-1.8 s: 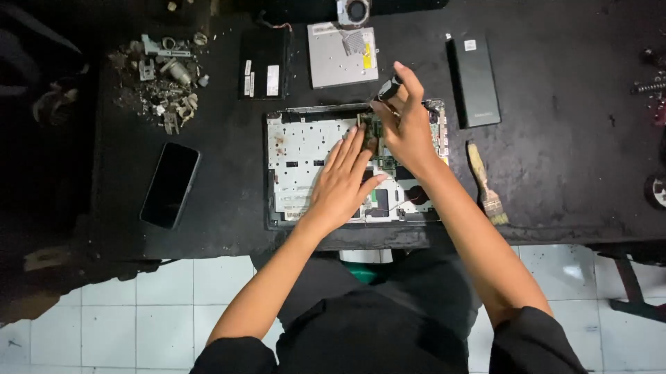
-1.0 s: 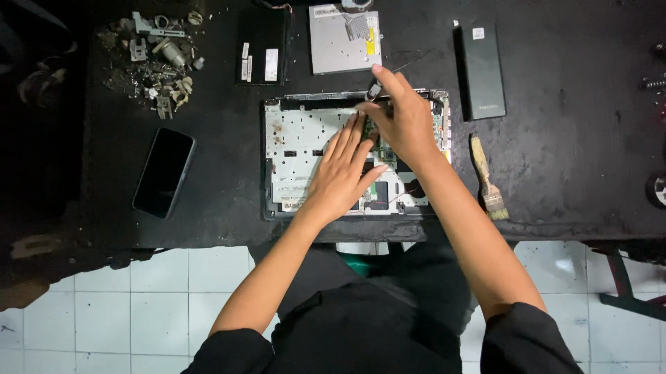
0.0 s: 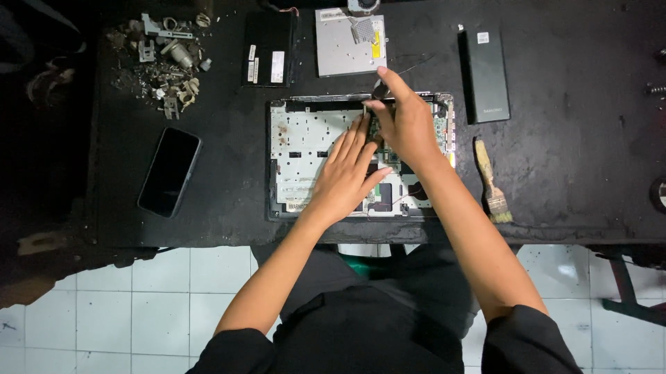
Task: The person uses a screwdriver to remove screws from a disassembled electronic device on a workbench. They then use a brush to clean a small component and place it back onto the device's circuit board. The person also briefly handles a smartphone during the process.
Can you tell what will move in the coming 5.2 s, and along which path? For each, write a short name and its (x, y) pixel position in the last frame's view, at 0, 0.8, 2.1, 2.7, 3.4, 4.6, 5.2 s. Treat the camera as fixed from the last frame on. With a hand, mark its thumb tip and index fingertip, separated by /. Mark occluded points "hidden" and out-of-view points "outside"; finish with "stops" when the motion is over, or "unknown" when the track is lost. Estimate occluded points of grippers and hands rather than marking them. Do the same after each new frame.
black and white screwdriver: (379, 91) (386, 83) (416, 76) (415, 77) (490, 124) (475, 199) (397, 78)
left hand: (391, 171)/(377, 145) (390, 171)/(378, 142) (344, 54)/(350, 43) (353, 53)/(349, 47) (371, 131)/(383, 134) (402, 173)/(416, 177) (377, 169)/(370, 135)
right hand: (371, 103)/(380, 71) (373, 99)/(401, 56) (393, 88)/(445, 50) (393, 88)/(444, 50) (452, 126)/(564, 123) (425, 173)/(540, 208) (380, 90)/(410, 51)

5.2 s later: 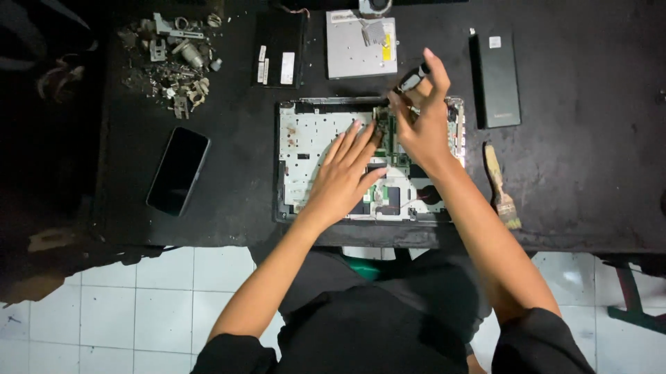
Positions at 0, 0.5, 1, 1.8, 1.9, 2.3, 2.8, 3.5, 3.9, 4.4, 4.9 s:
black and white screwdriver: (409, 82) (411, 85) (405, 87) (404, 90) (404, 89) (402, 90) (403, 90) (408, 83) (401, 89) (392, 93) (396, 92)
right hand: (391, 94)/(424, 56) (394, 96)/(425, 59) (396, 102)/(420, 61) (396, 104)/(416, 63) (395, 106)/(416, 63) (396, 105)/(415, 63) (396, 106)/(416, 63) (392, 96)/(425, 59) (392, 101)/(411, 66) (391, 105)/(401, 73) (384, 105)/(404, 67)

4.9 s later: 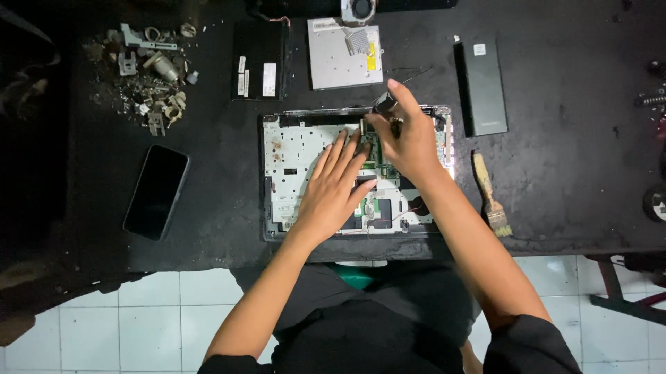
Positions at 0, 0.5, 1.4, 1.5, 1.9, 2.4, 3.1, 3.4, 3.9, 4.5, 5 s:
black and white screwdriver: (383, 104) (377, 106) (374, 113) (371, 115) (374, 115) (376, 111) (379, 103) (375, 107) (374, 107) (384, 97) (415, 157)
left hand: (376, 182)/(369, 150) (378, 183)/(369, 151) (380, 183)/(370, 153) (380, 183)/(370, 154) (380, 183)/(371, 151) (378, 183)/(369, 153) (377, 182)/(368, 150) (376, 182)/(369, 149) (376, 182)/(369, 148) (374, 183)/(371, 161) (374, 182)/(386, 162)
right hand: (371, 117)/(391, 79) (373, 118)/(379, 84) (375, 121)/(373, 89) (373, 122)/(370, 90) (375, 120)/(373, 88) (378, 120)/(376, 88) (375, 122)/(379, 84) (373, 121)/(376, 86) (371, 122)/(374, 87) (376, 113)/(393, 70) (399, 172)/(436, 136)

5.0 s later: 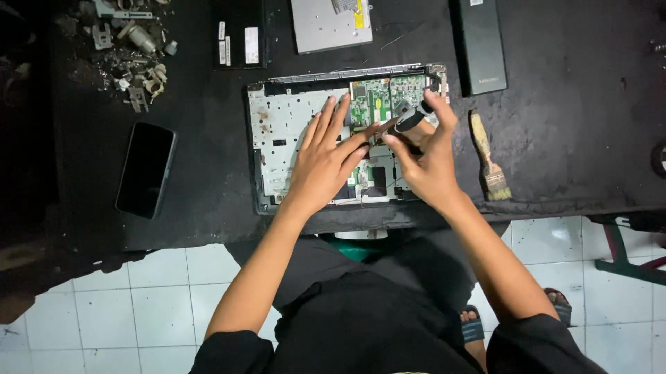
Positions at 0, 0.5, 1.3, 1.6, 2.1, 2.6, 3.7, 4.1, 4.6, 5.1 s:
black and white screwdriver: (407, 119) (406, 121) (426, 113) (503, 45) (487, 49) (464, 47) (465, 52) (483, 47) (495, 92) (493, 92)
left hand: (366, 150)/(378, 128) (367, 149)/(379, 129) (369, 148)/(373, 135) (366, 149)/(380, 122) (366, 150)/(379, 122) (365, 150)/(378, 124) (366, 150)/(379, 124) (367, 153)/(379, 124) (316, 37)/(320, 31) (318, 13)/(311, 19)
right hand: (391, 137)/(428, 94) (389, 136)/(425, 93) (414, 121)/(429, 90) (483, 51)/(549, 10) (467, 60)/(522, 22) (454, 63)/(476, 23) (455, 68)/(478, 24) (464, 63)/(512, 14) (475, 102)/(534, 63) (473, 102)/(531, 61)

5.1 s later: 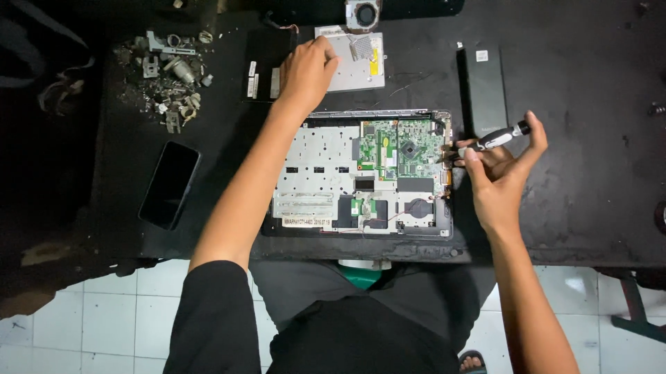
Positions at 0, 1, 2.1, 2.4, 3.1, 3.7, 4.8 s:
black and white screwdriver: (489, 141) (524, 173) (515, 205) (513, 174) (511, 175) (562, 156) (532, 162)
wooden-handled paintbrush: (490, 204) (490, 204) (490, 204) (490, 204) (490, 204) (490, 204) (523, 215)
small grey metal heatsink: (360, 49) (360, 49) (360, 49) (360, 49) (362, 48) (363, 47) (357, 25)
left hand: (337, 59)/(330, 64) (393, 194)/(402, 193) (388, 198)/(404, 197) (338, 92)/(334, 93) (353, 58)/(365, 39) (360, 56)/(373, 39) (346, 9)/(355, 14)
right hand: (471, 148)/(524, 117) (488, 166)/(593, 166) (485, 194)/(583, 205) (492, 172)/(555, 155) (489, 177)/(549, 155) (547, 167)/(601, 134) (514, 200)/(521, 212)

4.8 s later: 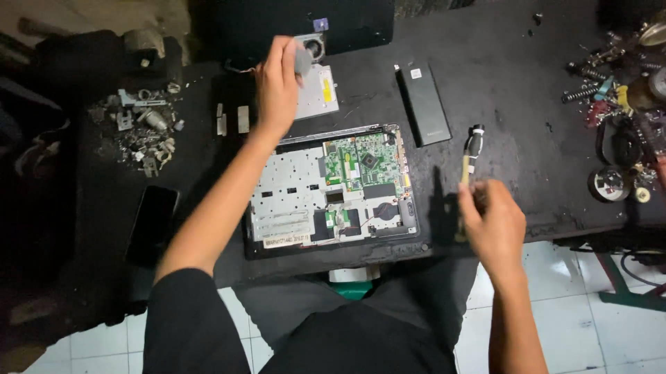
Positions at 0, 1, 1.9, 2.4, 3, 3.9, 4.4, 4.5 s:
wooden-handled paintbrush: (464, 197) (380, 253) (387, 231) (383, 247) (399, 234) (400, 228) (407, 214) (407, 220)
small grey metal heatsink: (302, 61) (343, 244) (349, 228) (344, 214) (358, 220) (362, 211) (366, 212) (367, 213)
left hand: (290, 50)/(299, 53) (311, 209)/(371, 193) (315, 200)/(389, 196) (316, 192)/(371, 185) (351, 206)/(362, 204) (313, 201)/(374, 186) stops
right hand: (463, 188)/(472, 198) (374, 251)/(377, 242) (392, 231)/(389, 218) (385, 250)/(388, 239) (396, 233)/(400, 226) (395, 227)/(395, 224) (408, 214)/(405, 207) (403, 220)/(404, 216)

